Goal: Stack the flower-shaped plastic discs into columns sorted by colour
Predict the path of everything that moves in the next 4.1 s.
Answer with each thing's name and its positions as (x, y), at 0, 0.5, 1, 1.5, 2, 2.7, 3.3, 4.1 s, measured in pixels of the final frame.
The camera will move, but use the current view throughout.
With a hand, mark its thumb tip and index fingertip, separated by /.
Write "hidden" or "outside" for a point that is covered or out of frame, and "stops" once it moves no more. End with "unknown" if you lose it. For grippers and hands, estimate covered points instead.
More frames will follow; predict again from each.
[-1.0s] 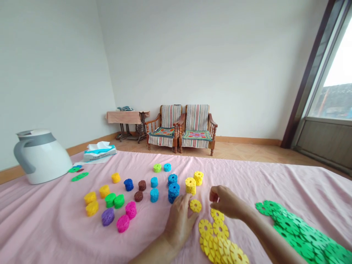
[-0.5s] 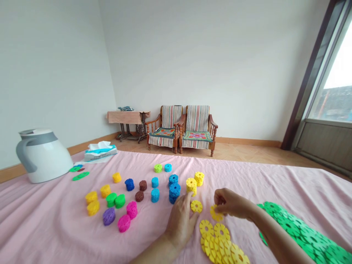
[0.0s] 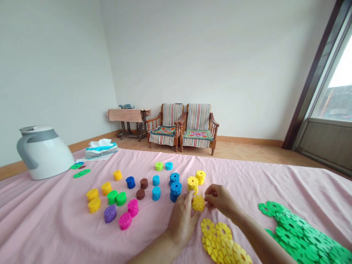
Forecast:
yellow flower disc: (208, 227) (206, 227) (207, 210) (198, 204) (198, 204) (198, 204) hidden hidden
yellow flower disc: (223, 231) (223, 231) (223, 231) (223, 231) (223, 231) (223, 233) (198, 203) (198, 202)
left hand: (195, 212)/(197, 192) (195, 213)/(199, 196) (195, 212)/(200, 203) (194, 213)/(198, 196) (195, 212)/(198, 196) (193, 214)/(199, 197) (195, 210)/(199, 197) outside/(229, 262)
right hand: (207, 199)/(207, 199) (212, 237)/(207, 221) (210, 209)/(214, 207) (208, 198)/(207, 201) (212, 206)/(207, 205) (216, 227)/(216, 222) (203, 196)/(205, 198) (215, 191)/(218, 196)

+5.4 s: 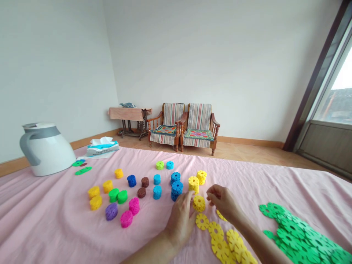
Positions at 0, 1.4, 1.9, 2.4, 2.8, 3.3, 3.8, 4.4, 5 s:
yellow flower disc: (202, 221) (202, 221) (202, 221) (202, 221) (202, 222) (203, 216) (199, 201) stops
yellow flower disc: (221, 215) (223, 213) (199, 200) (199, 201) (199, 202) (199, 202) hidden hidden hidden
right hand: (208, 195)/(207, 196) (226, 211)/(224, 207) (201, 199)/(205, 199) (205, 198)/(207, 199) (208, 220)/(209, 217) (210, 216)/(212, 215) (204, 198)/(207, 210) (219, 226)/(216, 218) (222, 235)/(218, 224)

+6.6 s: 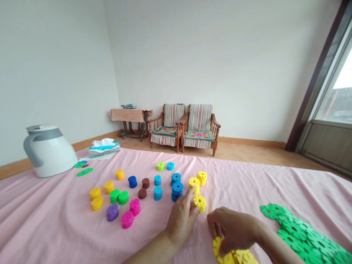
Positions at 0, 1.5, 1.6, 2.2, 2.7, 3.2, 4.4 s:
yellow flower disc: (219, 246) (199, 201) (198, 201) (199, 200) (199, 200) hidden hidden
yellow flower disc: hidden hidden hidden (234, 238) (234, 241) (203, 199) (199, 200)
left hand: (196, 208)/(196, 186) (198, 208)/(200, 199) (197, 208)/(200, 198) (197, 207)/(198, 192) stops
right hand: (225, 255)/(218, 239) (213, 208)/(207, 209) (212, 208)/(206, 209) (238, 246)/(228, 230) (241, 251)/(233, 242) (208, 194)/(211, 199) (238, 246)/(232, 233)

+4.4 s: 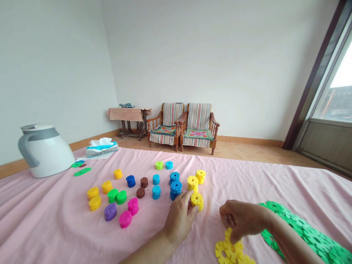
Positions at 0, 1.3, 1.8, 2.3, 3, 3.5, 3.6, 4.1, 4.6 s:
yellow flower disc: (232, 237) (196, 198) (196, 198) (196, 198) hidden hidden hidden hidden hidden
yellow flower disc: hidden (229, 247) (230, 248) (232, 247) (198, 197) stops
left hand: (195, 207)/(197, 192) (194, 206)/(195, 189) outside/(231, 241) (236, 259)/(232, 239) (196, 200)/(197, 199) (195, 216)/(194, 185) (196, 225)/(190, 191) (201, 220)/(189, 186) (200, 222)/(191, 186)
right hand: (236, 243)/(230, 231) (211, 189)/(210, 192) (227, 186)/(224, 188) (226, 186)/(224, 189) (226, 187)/(223, 189) (225, 187)/(222, 190) (224, 189)/(220, 190) (215, 206)/(207, 202) (212, 210)/(205, 210)

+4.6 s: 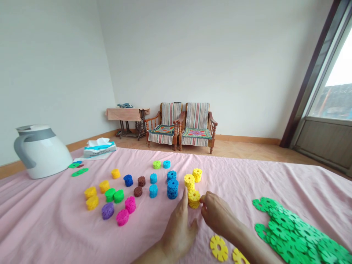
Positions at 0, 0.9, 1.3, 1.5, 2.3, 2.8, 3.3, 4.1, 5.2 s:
yellow flower disc: (219, 248) (219, 248) (219, 248) (219, 248) (219, 248) (220, 249) (211, 226) (195, 193) (193, 193)
left hand: (195, 219)/(187, 184) (186, 225)/(184, 187) (186, 224)/(186, 187) (188, 223)/(185, 186) (186, 221)/(190, 188) (223, 261)/(217, 245) (211, 235)/(209, 220) (197, 201)/(202, 195) (230, 263)/(232, 246)
right hand: (207, 207)/(201, 207) (209, 205)/(201, 206) (209, 204)/(201, 206) (210, 203)/(203, 203) (212, 199)/(205, 199) (223, 191)/(218, 191) stops

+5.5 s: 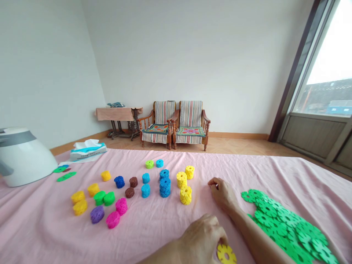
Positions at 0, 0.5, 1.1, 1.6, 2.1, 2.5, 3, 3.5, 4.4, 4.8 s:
yellow flower disc: (226, 254) (225, 253) (211, 236) (210, 235) (212, 240) (186, 187) (187, 190) stops
left hand: outside/(227, 250) outside/(219, 243) (209, 234)/(216, 228) (218, 254)/(213, 235) (210, 250)/(213, 238) (186, 192)/(191, 185) (185, 194)/(188, 194) (181, 217)/(174, 191) (187, 227)/(182, 193) (184, 226)/(174, 194)
right hand: (214, 186)/(209, 186) (214, 186)/(209, 186) (214, 186)/(209, 186) (214, 186)/(209, 186) (214, 186)/(208, 186) (214, 186)/(208, 186) (214, 186)/(208, 186) (204, 187)/(197, 182) (196, 199)/(190, 190) (187, 198)/(189, 178)

